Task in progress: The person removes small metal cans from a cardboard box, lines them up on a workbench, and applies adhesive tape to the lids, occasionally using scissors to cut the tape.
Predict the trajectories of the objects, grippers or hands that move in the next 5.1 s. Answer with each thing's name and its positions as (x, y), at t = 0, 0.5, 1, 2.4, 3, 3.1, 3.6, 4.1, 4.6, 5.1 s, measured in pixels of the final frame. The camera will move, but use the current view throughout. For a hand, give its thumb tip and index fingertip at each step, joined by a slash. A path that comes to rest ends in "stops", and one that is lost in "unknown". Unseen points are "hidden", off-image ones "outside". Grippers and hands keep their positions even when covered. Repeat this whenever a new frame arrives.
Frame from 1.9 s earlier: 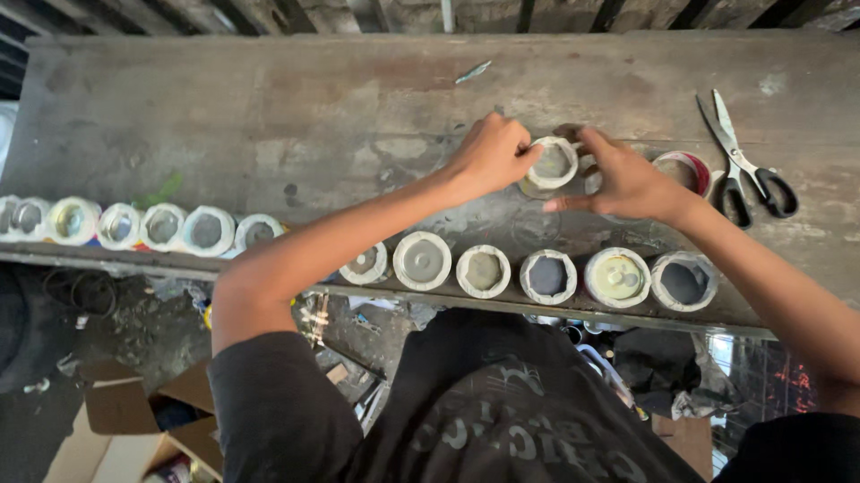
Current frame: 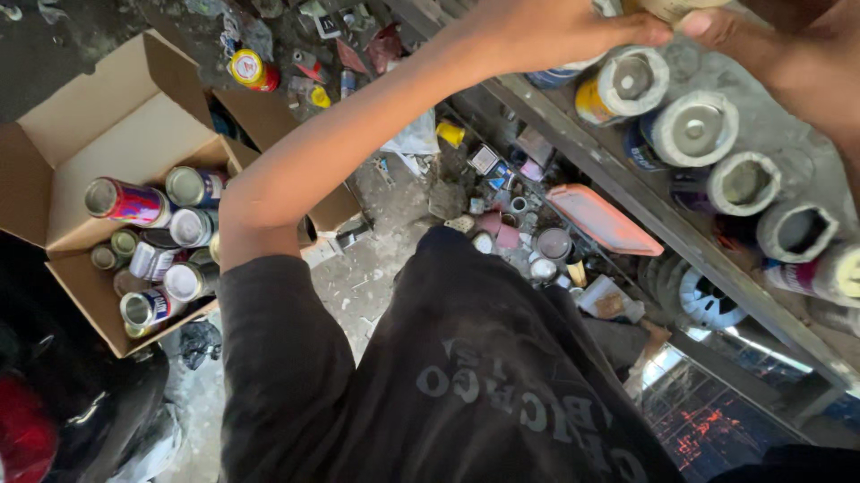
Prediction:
yellow can with taped rim: (672, 8) outside outside outside outside outside outside stops
right hand: (697, 27)/outside outside outside outside outside outside outside (672, 81)/(652, 49) (677, 285)/(672, 271) (586, 328)/(597, 323)

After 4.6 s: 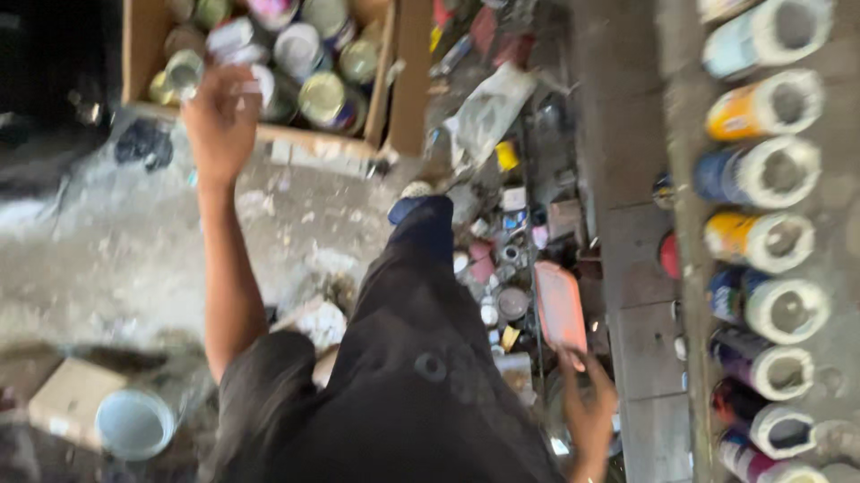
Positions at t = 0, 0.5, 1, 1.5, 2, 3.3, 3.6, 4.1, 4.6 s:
red and purple can with gold lid: (329, 102) (329, 102) (329, 102) (341, 165) (382, 197) outside outside outside outside
left hand: (251, 96)/(247, 79) (185, 45)/(186, 20) (310, 159)/(302, 126) (344, 177)/(340, 148) (398, 224)/(394, 156) outside outside outside outside
right hand: (564, 367)/(571, 354) (480, 347)/(494, 349) (381, 217)/(397, 191) (361, 175)/(386, 148) (379, 209)/(421, 168) outside outside outside outside

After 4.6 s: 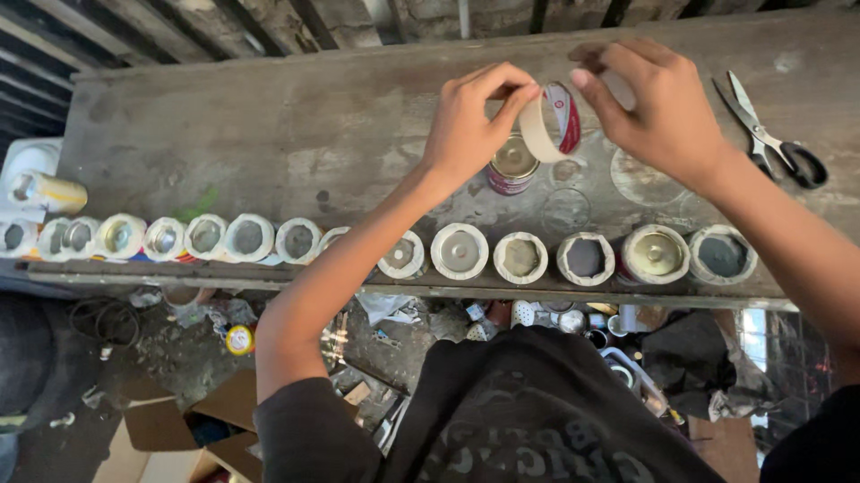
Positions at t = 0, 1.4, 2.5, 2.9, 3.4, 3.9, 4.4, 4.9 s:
roll of adhesive tape: (551, 122) (568, 125) (558, 119) (565, 123) stops
left hand: (536, 91)/(528, 86) (481, 131)/(478, 131) (474, 127)/(467, 130) (480, 139)/(474, 142) (483, 147)/(478, 150) (504, 180)/(497, 139) (511, 181)/(501, 140) (523, 191)/(507, 149)
right hand: (569, 98)/(581, 82) (567, 151)/(569, 138) (551, 150)/(563, 142) (555, 165)/(570, 145) stops

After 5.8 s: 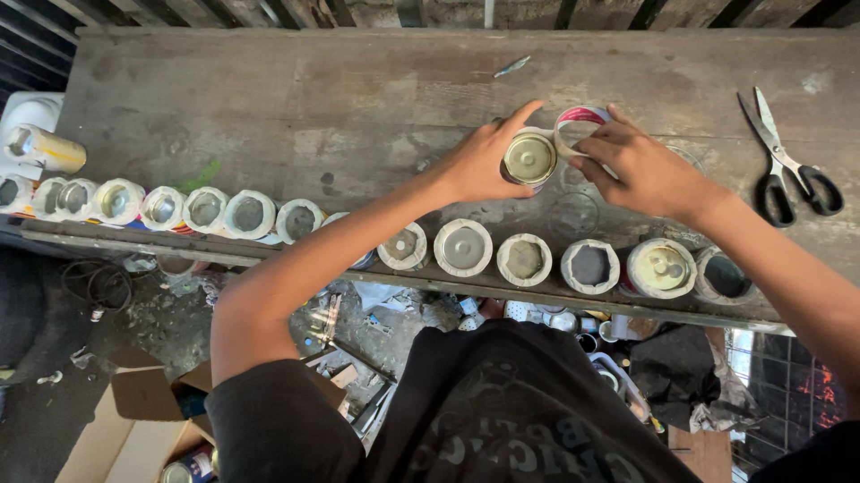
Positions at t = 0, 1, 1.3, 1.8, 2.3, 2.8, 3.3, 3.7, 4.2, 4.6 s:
red and purple can with gold lid: (529, 160) (537, 135) (529, 140) (553, 130) (547, 132) (561, 120) (560, 120) (562, 132) stops
roll of adhesive tape: (583, 134) (587, 163) (583, 156) (579, 175) (595, 173) (564, 179) (543, 177) (535, 177) (533, 186) (522, 184)
left hand: (531, 194)/(539, 99) (548, 169)/(528, 81) (535, 173)/(539, 86) (560, 162)/(556, 82) (552, 165)/(549, 79) (573, 154)/(556, 82) (564, 155)/(547, 78) (517, 138)/(513, 90) (524, 176)/(514, 159) (510, 173)/(501, 156)
right hand: (579, 169)/(579, 154) (569, 194)/(583, 164) (573, 177)/(586, 167) (575, 208)/(578, 192) (581, 194)/(590, 191) (555, 206)/(560, 199) (529, 210)/(541, 206) (530, 214)/(540, 204) (603, 186)/(606, 171) (782, 210)/(821, 193)

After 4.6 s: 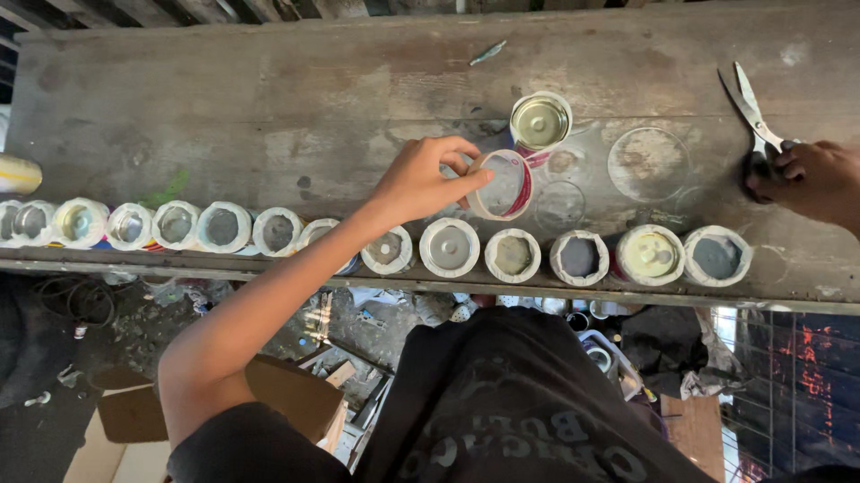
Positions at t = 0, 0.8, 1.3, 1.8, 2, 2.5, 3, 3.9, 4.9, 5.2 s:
roll of adhesive tape: (500, 185) (495, 183) (492, 185) (488, 188) (488, 187) (489, 189) (482, 192) (451, 159) (481, 124) (491, 133)
black-handled scissors: (766, 137) (746, 132) (745, 73) (606, 130) (593, 135) (557, 147) (552, 153) (532, 149) stops
left hand: (487, 176)/(477, 157) (479, 173)/(477, 156) (477, 171)/(475, 153) (475, 175)/(472, 157) (476, 174)/(474, 158) (476, 176)/(477, 160) (464, 179)/(467, 160) (455, 190)/(460, 141) (514, 175)/(484, 75) (513, 174)/(510, 111)
right hand: (753, 189)/(789, 170) (753, 189)/(797, 166) (728, 162)/(739, 118) (677, 145)/(664, 80) (674, 149)/(678, 85) (627, 161)/(644, 122) (612, 168)/(610, 108) (589, 173)/(557, 91) stops

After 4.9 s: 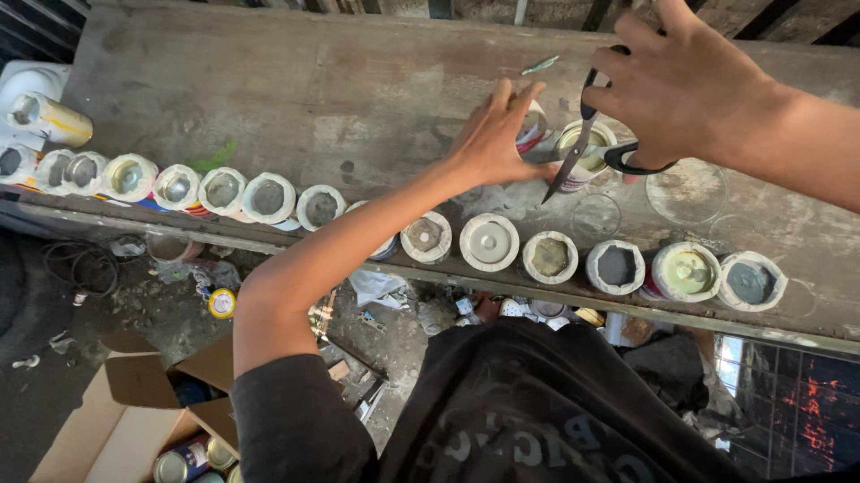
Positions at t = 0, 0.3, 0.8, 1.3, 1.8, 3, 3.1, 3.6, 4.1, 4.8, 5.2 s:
red and purple can with gold lid: (582, 152) (582, 152) (582, 152) (582, 152) (582, 152) (588, 152) (587, 148) (601, 154) (617, 145) (603, 158) (605, 160)
roll of adhesive tape: (528, 127) (536, 138) (529, 141) (493, 108) (722, 117) (816, 174) stops
black-handled scissors: (583, 146) (582, 147) (565, 141) (756, 41) (744, 114) stops
left hand: (553, 179)/(537, 83) (552, 179)/(556, 120) (542, 168)/(554, 131) (509, 110)/(514, 70) (745, 94)/(733, 96) (561, 179)/(577, 108) (561, 175)/(574, 115) (573, 172)/(586, 132) (590, 154)/(597, 138) (579, 179)/(584, 170) (579, 173)/(581, 168)
right hand: (636, 178)/(615, 95) (637, 179)/(616, 101) (618, 146)/(593, 84) (730, 113)/(756, 53) (814, 149)/(797, 128) (682, 200)/(691, 161) (638, 206)/(640, 147) (606, 196)/(598, 148) (614, 177)/(606, 145) (602, 170)/(588, 146) (604, 165)/(595, 139)

